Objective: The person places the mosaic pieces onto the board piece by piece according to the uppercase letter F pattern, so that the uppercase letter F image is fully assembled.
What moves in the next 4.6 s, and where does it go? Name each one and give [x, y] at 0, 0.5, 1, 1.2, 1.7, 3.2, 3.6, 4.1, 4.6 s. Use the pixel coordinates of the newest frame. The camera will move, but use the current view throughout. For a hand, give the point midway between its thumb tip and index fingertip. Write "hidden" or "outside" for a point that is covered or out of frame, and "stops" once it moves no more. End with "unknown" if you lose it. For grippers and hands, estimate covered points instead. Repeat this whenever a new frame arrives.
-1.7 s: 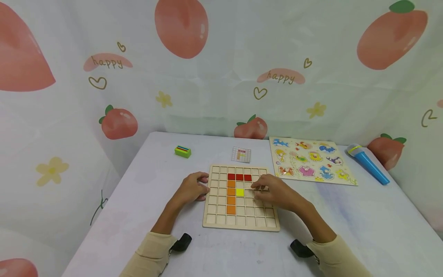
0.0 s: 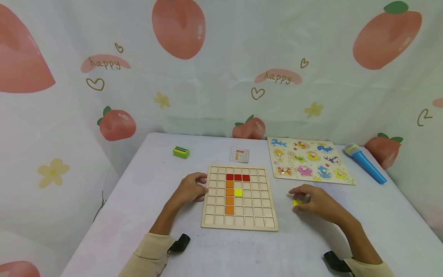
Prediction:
yellow square mosaic tile: [296, 203] [297, 203] [297, 203] [297, 202] [293, 201] [264, 194] [255, 193] [249, 193] hidden
right hand: [289, 203] [294, 205] [296, 206] [295, 205] [292, 204] [262, 196] [254, 194] [247, 194] unknown

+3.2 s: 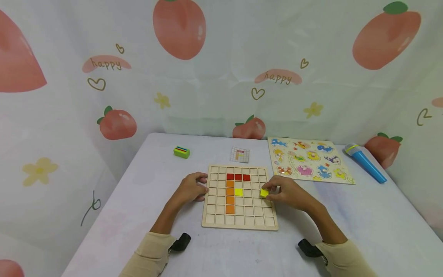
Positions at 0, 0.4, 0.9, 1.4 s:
yellow square mosaic tile: [264, 193] [256, 192] [249, 192] hidden
right hand: [263, 195] [254, 193] [248, 193] unknown

